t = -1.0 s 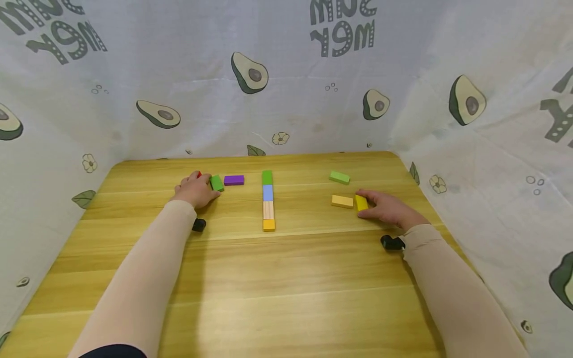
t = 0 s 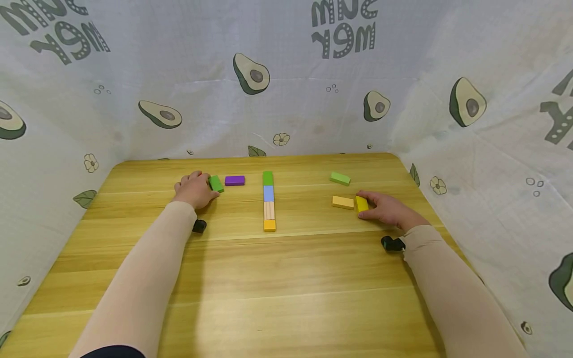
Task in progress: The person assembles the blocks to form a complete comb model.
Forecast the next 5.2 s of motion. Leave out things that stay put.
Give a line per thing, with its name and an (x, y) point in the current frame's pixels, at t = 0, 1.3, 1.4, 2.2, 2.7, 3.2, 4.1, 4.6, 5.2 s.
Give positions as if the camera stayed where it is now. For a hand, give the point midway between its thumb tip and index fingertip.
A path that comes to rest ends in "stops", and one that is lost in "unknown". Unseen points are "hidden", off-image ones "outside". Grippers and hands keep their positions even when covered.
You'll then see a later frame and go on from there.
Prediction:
green block: (216, 184) (216, 196) (217, 199) (235, 238) (256, 255) (266, 256) (269, 247) (269, 245) (269, 240)
left hand: (223, 184) (223, 196) (223, 200) (242, 241) (265, 257) (274, 259) (277, 250) (277, 247) (278, 244)

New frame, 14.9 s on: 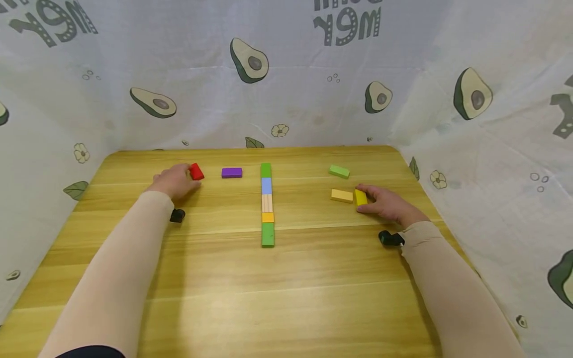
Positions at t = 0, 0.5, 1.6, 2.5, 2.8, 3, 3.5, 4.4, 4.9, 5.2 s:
red block: (195, 172) (196, 173) (250, 252) (267, 260) stops
left hand: (204, 175) (203, 179) (258, 255) (277, 267) (277, 265) (278, 265) (279, 265) (281, 265) (280, 252) (279, 241)

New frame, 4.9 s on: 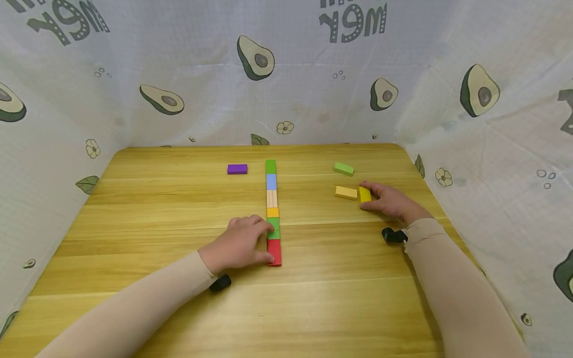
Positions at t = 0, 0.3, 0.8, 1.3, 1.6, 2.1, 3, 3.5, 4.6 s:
bright yellow block: (364, 195) (364, 195) (364, 195) (364, 195) (364, 194) (365, 194) (355, 177) (321, 165) (286, 163)
left hand: (284, 248) (283, 237) (283, 226) (284, 223) unknown

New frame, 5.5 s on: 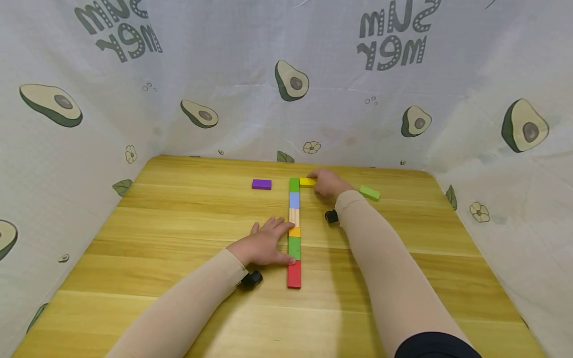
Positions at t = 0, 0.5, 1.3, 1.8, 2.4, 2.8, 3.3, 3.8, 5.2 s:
light green block: (370, 192) (370, 192) (370, 192) (370, 192) (369, 192) (370, 192) (368, 192) (362, 191) (335, 190)
right hand: (323, 182) (323, 182) (357, 174) (385, 191) (387, 196) (387, 195) (385, 195) (379, 194) (352, 193)

